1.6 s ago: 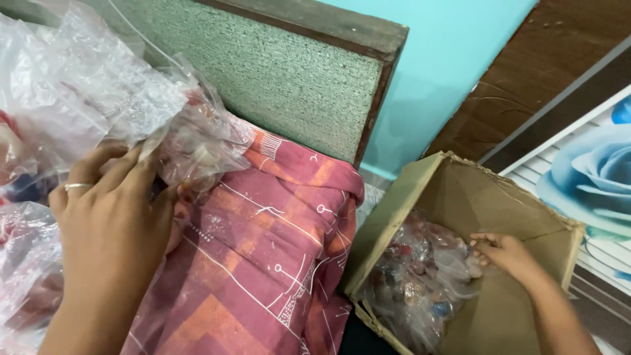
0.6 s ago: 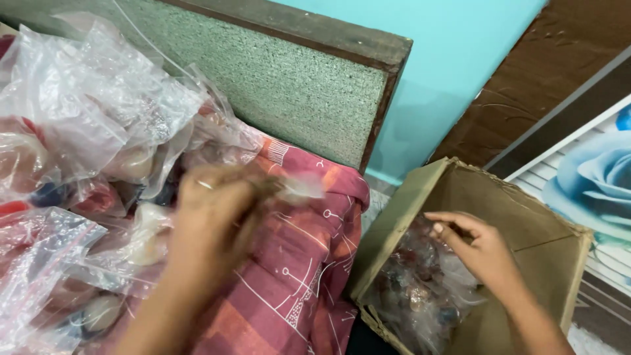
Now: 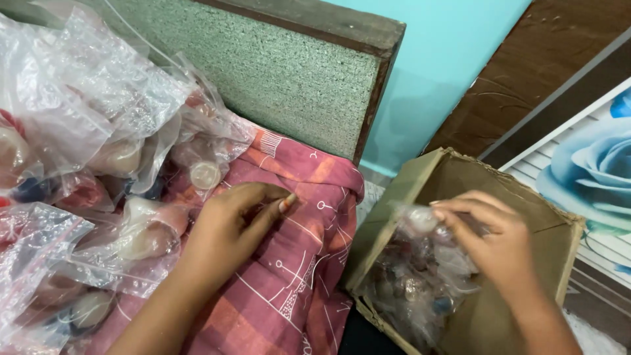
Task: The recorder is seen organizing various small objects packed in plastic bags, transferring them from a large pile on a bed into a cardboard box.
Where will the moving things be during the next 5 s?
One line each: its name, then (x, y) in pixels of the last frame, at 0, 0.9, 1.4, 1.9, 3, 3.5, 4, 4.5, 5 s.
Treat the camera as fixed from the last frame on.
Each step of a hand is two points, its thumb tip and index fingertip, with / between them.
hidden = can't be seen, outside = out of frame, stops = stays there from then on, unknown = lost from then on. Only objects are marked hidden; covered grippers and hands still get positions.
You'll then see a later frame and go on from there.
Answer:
small clear bag of pink and white balls: (426, 225) (486, 248) stops
zip bag of cream and pink balls: (138, 240) (190, 238) (168, 229) (373, 253) (424, 267) (398, 290) (399, 296) hidden hidden
clear bag of red pieces: hidden hidden hidden (114, 237) (114, 237) (114, 237) (99, 236) (184, 224) (355, 232)
left hand: (284, 210)/(286, 200) (204, 247)/(209, 216) (156, 258)/(175, 220) (356, 255)/(344, 246) (352, 252)/(346, 243) (127, 276)/(115, 225) (81, 272)/(82, 256) (178, 195)/(182, 184) (363, 199)/(376, 190)
right hand: (439, 218)/(436, 208) (442, 260)/(441, 257) (437, 253)/(437, 249) (390, 256)/(384, 223) (438, 262)/(440, 257) (399, 288)/(391, 279) (404, 272)/(397, 265) (397, 264)/(390, 260) (390, 262)/(389, 201)

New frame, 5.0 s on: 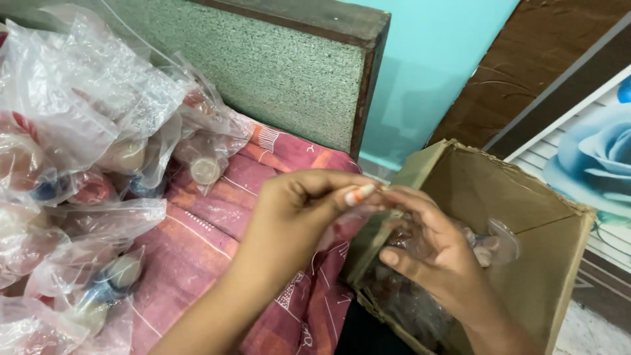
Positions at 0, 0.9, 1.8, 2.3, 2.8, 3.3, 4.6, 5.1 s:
clear bag of red pieces: (350, 225) (433, 215) (421, 213) hidden hidden hidden hidden hidden
small clear bag of reddish balls: (197, 99) (197, 99) (296, 153) (372, 231) (378, 241) (397, 219) (422, 229) (431, 243)
crinkled translucent zip bag: hidden (147, 88) (147, 88) (147, 88) (147, 88) (147, 88) (142, 112) (386, 199)
left hand: (357, 192)/(372, 183) (240, 157)/(240, 133) (307, 129)/(296, 138) (388, 184)/(369, 185) (395, 203)/(388, 200) (382, 203)/(389, 192) (147, 108)/(148, 107) (378, 191)/(389, 191)
right hand: (387, 254)/(386, 194) (453, 200)/(451, 196) (406, 222)/(401, 205) (393, 224)/(386, 210) (380, 235)/(380, 204) (422, 211)/(417, 204) (441, 231)/(442, 227) (426, 213)/(418, 170)

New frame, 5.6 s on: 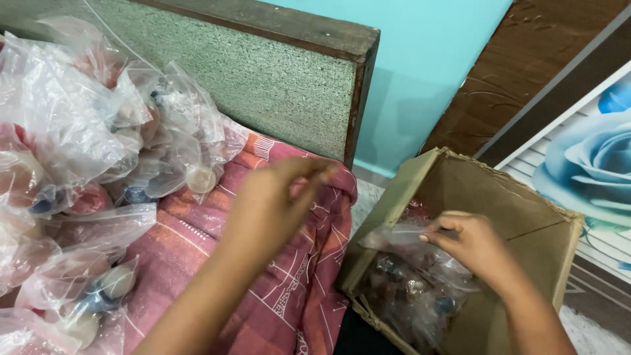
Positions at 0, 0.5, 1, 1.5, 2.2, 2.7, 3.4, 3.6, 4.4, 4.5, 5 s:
crinkled translucent zip bag: (404, 240) (425, 245) (420, 245) (422, 242) hidden hidden hidden hidden hidden hidden hidden
zip bag of red and dark balls: hidden hidden hidden (89, 103) (381, 207) (406, 259) (426, 255) (416, 254) (416, 254) hidden hidden
clear bag of cream balls: hidden hidden hidden hidden (187, 243) (187, 243) (187, 243) (197, 244) (223, 236) (248, 234) (380, 216)
left hand: (330, 182)/(333, 169) (148, 141)/(114, 74) (115, 137)/(117, 112) (90, 126)/(95, 94) (379, 170)/(403, 156) (377, 201)/(382, 182) (195, 214)/(194, 174) (194, 221)/(187, 180) (229, 196)/(225, 189) (248, 189)/(242, 185) (351, 215)/(350, 207)
right hand: (425, 239)/(426, 234) (442, 242)/(446, 239) (438, 248)/(442, 243) (405, 295)/(399, 281) (462, 194)/(439, 170) (431, 247)/(428, 239) (462, 257)/(461, 252) (453, 300)/(445, 289) (431, 257)/(423, 249) (418, 251)/(410, 244) (414, 226)/(406, 223)

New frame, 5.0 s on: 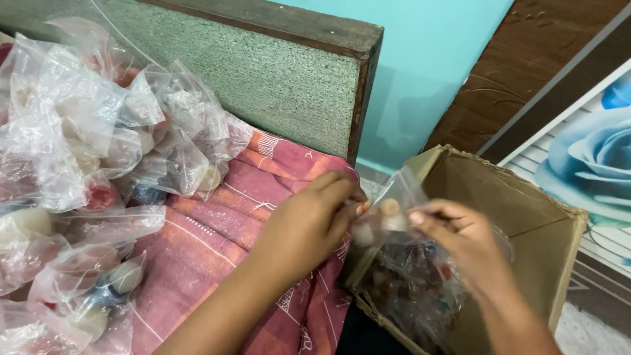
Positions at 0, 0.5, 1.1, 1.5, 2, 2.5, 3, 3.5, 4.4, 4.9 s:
clear bag of cream balls: (386, 212) (457, 249) (439, 247) (439, 247) hidden hidden hidden hidden hidden hidden
zip bag of blue, white and pink balls: hidden hidden hidden (141, 106) (150, 108) (315, 199) (394, 235) (423, 242) (413, 239) (421, 264)
left hand: (359, 210)/(358, 203) (293, 186)/(296, 175) (215, 136)/(202, 107) (183, 110)/(147, 70) (126, 98)/(136, 69) (291, 178)/(313, 148) (402, 225)/(418, 212) (421, 208)/(432, 194) (406, 223)/(417, 214) (308, 131)/(315, 117)
right hand: (420, 223)/(412, 220) (476, 238)/(475, 233) (449, 278)/(445, 276) (447, 270)/(443, 260) (445, 259)/(441, 249) (410, 227)/(399, 206) (454, 224)/(448, 210) (470, 237)/(475, 235) (409, 251)/(406, 226) (433, 271)/(444, 270)

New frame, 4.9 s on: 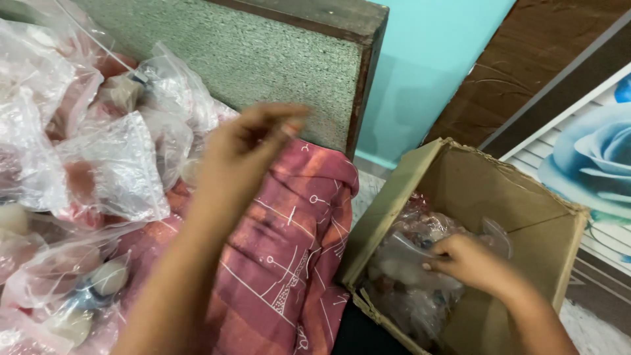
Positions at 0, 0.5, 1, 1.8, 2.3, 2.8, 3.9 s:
zip bag of blue, white and pink balls: (414, 261) (403, 278) (402, 284) hidden hidden hidden hidden
large zip bag of red balls: (108, 176) (108, 176) (43, 160) (345, 243) (366, 255) (351, 235) (369, 230)
crumpled clear bag of small balls: hidden hidden hidden (392, 182) (387, 195) (433, 227) (427, 244)
left hand: (296, 128)/(304, 112) (115, 130)/(36, 75) (33, 129)/(26, 113) (353, 175)/(369, 186) (363, 197)/(368, 201) (349, 190)/(341, 200) (371, 218)/(368, 220)
right hand: (427, 268)/(438, 268) (396, 293)/(395, 288) (399, 279)/(399, 271) (402, 248)/(381, 205) (411, 240)/(381, 233) (440, 226)/(457, 204) (348, 274)/(385, 188)

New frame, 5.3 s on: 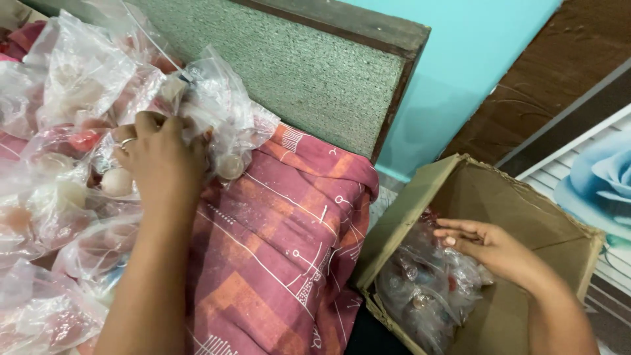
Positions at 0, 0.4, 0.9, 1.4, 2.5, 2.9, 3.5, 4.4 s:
clear bag with round beige piece: (232, 158) (232, 158) (232, 158) (215, 127) (484, 256) (469, 263) (459, 267) hidden
frosted zip bag of balls: (187, 138) (174, 140) (151, 134) (180, 133) (408, 220) (407, 256) (399, 250) (471, 237)
left hand: (197, 142)/(183, 127) (148, 110)/(144, 120) (251, 163)/(193, 106) (208, 142)/(211, 126) (444, 248)/(454, 207) (417, 249)/(433, 228) (403, 223)/(413, 205) (422, 214)/(428, 197)
right hand: (450, 242)/(438, 225) (441, 235)/(432, 219) (428, 239)/(421, 225) (428, 242)/(415, 226) (534, 239)/(539, 231) (484, 262)/(491, 247) (440, 248)/(436, 243) (496, 240)/(492, 218)

